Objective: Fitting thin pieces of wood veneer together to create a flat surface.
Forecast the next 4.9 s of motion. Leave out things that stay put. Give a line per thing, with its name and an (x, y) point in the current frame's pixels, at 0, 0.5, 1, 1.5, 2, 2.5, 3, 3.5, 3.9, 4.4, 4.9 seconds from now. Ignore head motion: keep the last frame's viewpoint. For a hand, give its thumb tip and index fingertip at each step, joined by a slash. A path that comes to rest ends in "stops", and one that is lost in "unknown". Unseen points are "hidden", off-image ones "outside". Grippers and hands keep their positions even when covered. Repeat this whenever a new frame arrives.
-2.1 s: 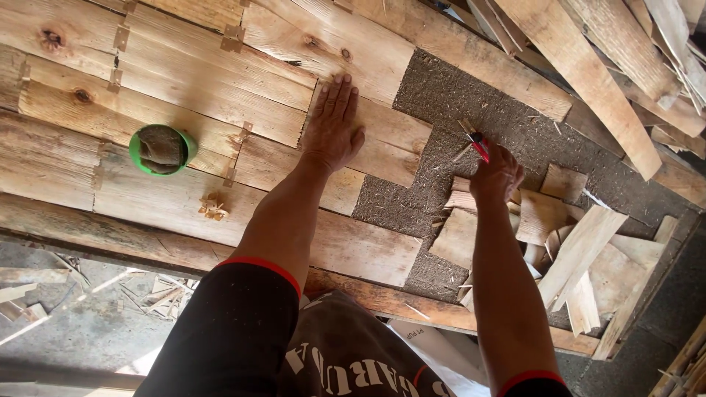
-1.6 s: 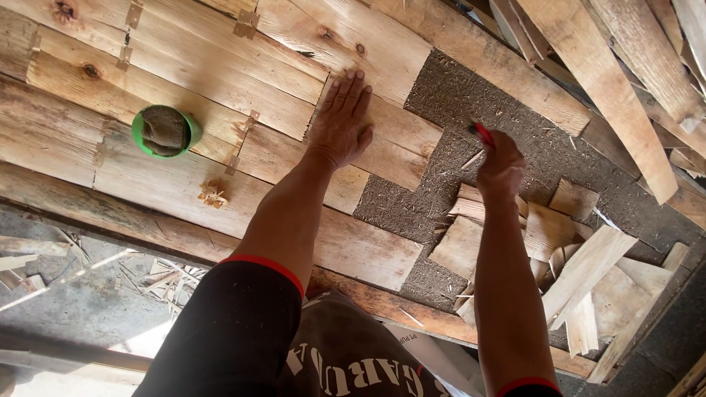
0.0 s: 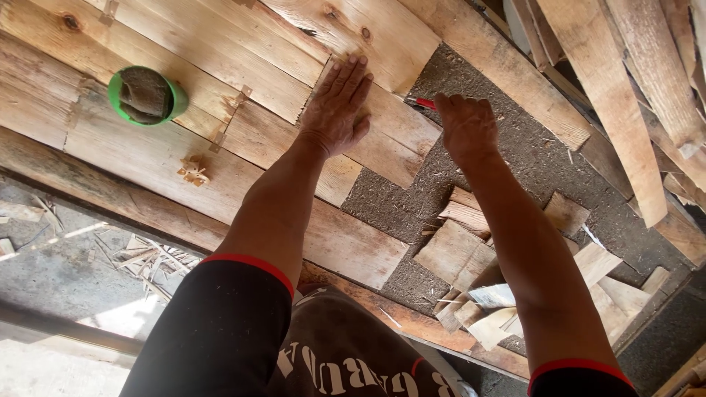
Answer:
red utility knife: (426, 104) (441, 103) (396, 77) (449, 95) (463, 161) (453, 179) (441, 192) stops
left hand: (369, 112)/(367, 68) (369, 113)/(367, 68) (369, 112)/(366, 67) (370, 112)/(369, 68) (376, 113)/(374, 70) (380, 109)/(379, 65) (379, 109)/(376, 64) (380, 109)/(377, 61) (382, 110)/(379, 60) (369, 130)/(365, 79) (216, 179)/(189, 154)
right hand: (454, 117)/(443, 106) (456, 115)/(451, 107) (394, 95)/(404, 91) (441, 108)/(458, 107) (455, 166)/(466, 158) (442, 187)/(463, 180) (397, 179)/(410, 155) (388, 186)/(387, 138) (381, 185)/(385, 134) (382, 187)/(385, 136) (386, 187)/(386, 142)

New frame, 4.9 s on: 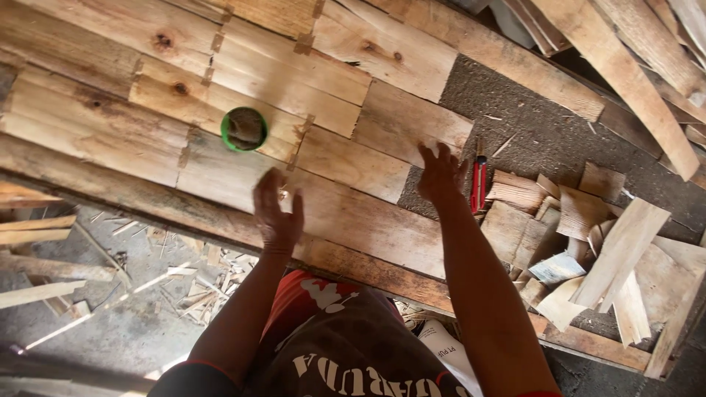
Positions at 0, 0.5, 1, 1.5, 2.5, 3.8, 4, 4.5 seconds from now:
small brown paper tape strip: hidden hidden (265, 189) (254, 197) (259, 206) (278, 189) (283, 181) (251, 159)
left hand: (297, 188)/(277, 169) (280, 183)/(270, 183) (269, 185)/(269, 183) (258, 191)/(259, 195) (264, 203)/(267, 198) (276, 189)/(270, 192) (273, 186)/(268, 187) (243, 157)/(240, 162)
right hand: (429, 181)/(421, 144) (434, 181)/(421, 143) (428, 181)/(427, 148) (401, 246)/(407, 225) (415, 305)/(417, 288) (281, 189)/(288, 189) (294, 180)/(301, 183) (258, 158)/(260, 161)

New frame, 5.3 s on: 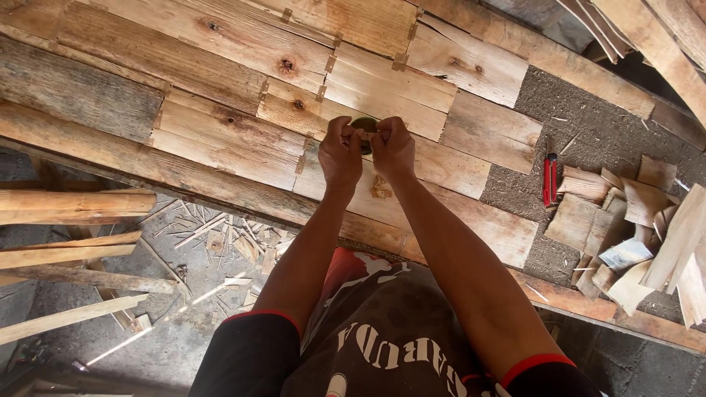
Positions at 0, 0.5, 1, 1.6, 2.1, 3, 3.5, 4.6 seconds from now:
small brown paper tape strip: (365, 135) (370, 134) (371, 133) (367, 139) (364, 142) (399, 160) (449, 168) (442, 148)
left hand: (358, 130)/(350, 119) (367, 131)/(333, 128) (349, 126)/(337, 126) (359, 138)/(348, 123) (354, 140)/(344, 126) (393, 161)/(391, 161) (420, 169)/(427, 153) (418, 166)/(437, 148)
right hand: (376, 135)/(380, 127) (374, 135)/(385, 127) (379, 133)/(391, 125) (374, 137)/(385, 131) (368, 141)/(378, 141) (404, 159)/(401, 161) (443, 169)/(447, 170) (440, 147)/(443, 148)

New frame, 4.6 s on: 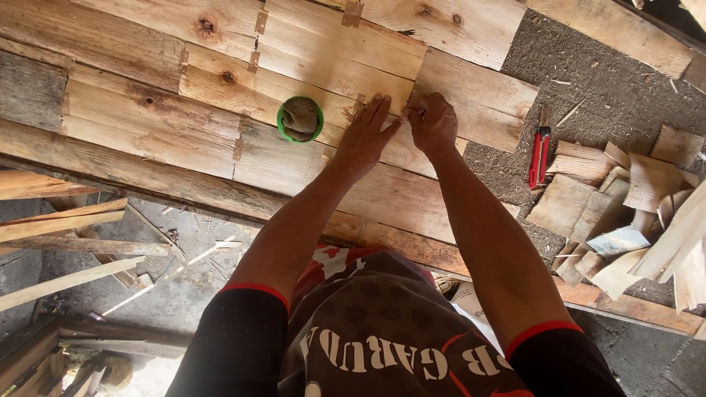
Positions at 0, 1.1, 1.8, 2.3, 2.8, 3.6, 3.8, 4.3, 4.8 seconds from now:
left hand: (378, 135)/(402, 113) (377, 137)/(399, 119) (376, 138)/(401, 119) (379, 134)/(391, 113) (378, 133)/(389, 116) (379, 129)/(388, 107) (386, 124)/(387, 108) (330, 163)/(333, 156) (277, 191)/(278, 185)
right hand: (406, 111)/(411, 112) (404, 107)/(422, 107) (400, 112)/(421, 110) (398, 125)/(420, 110) (401, 107)/(424, 110) (405, 144)/(419, 113) (414, 158)/(426, 138) (383, 191)/(382, 180) (348, 177)/(352, 168)

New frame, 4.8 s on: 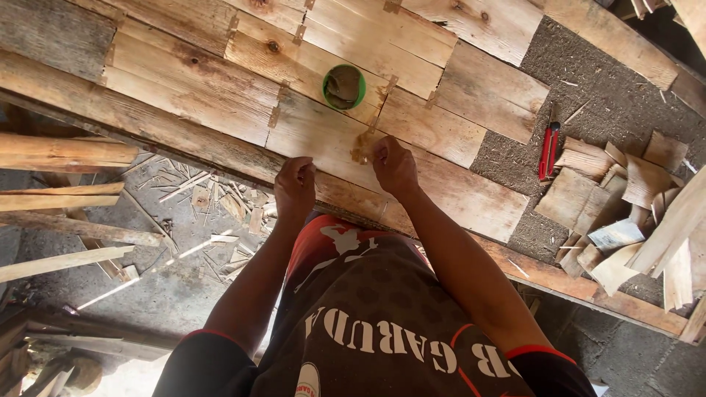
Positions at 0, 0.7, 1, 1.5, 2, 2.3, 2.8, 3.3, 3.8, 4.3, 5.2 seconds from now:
small brown paper tape strip: (373, 153) (359, 142) (347, 134) (348, 106) (346, 87) (344, 87) (355, 97) (359, 87) (349, 92) (339, 92) (334, 87)
left hand: (310, 165)/(310, 160) (355, 141)/(356, 139) (340, 131)/(343, 121) (343, 100)/(341, 92) (331, 75)/(326, 53) (350, 86)/(306, 74) (355, 91)/(317, 82) (337, 86)/(312, 80) (337, 90)/(329, 72) (335, 84)/(319, 68) (323, 89)/(307, 76)
right hand: (374, 159)/(378, 150) (364, 147)/(366, 143) (352, 146)/(355, 135) (355, 104)/(353, 105) (357, 92)/(366, 79) (356, 91)/(369, 82) (361, 100)/(378, 93) (373, 90)/(387, 79) (359, 91)/(371, 74) (340, 87)/(362, 89) (369, 73)/(375, 80)

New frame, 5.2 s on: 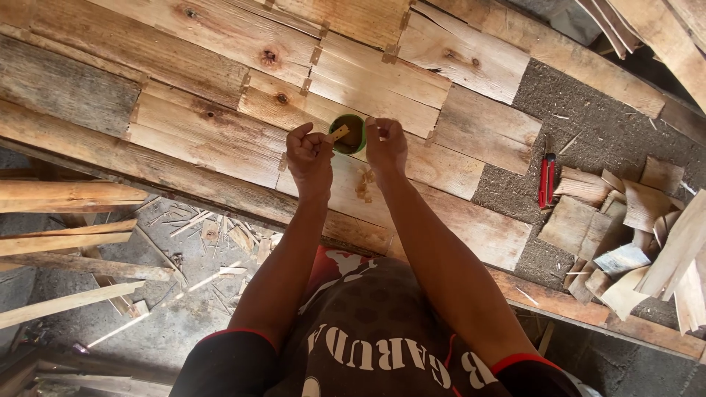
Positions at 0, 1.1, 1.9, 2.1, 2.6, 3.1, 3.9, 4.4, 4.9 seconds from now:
small brown paper tape strip: (338, 133) (449, 135) (442, 122) (443, 117) (438, 102) stops
left hand: (328, 137)/(312, 125) (423, 122)/(429, 94) (424, 123)/(439, 103) (435, 130)/(441, 102) (437, 128)/(434, 108) (437, 128)/(433, 112) (437, 131)/(430, 109) (440, 131)/(445, 95) (440, 130)/(444, 96)
right hand: (370, 118)/(376, 124) (457, 134)/(457, 136) (453, 117)/(451, 121) (452, 112)/(451, 115) (446, 93)/(447, 94) (445, 91)/(447, 91) (446, 96)/(448, 97) stops

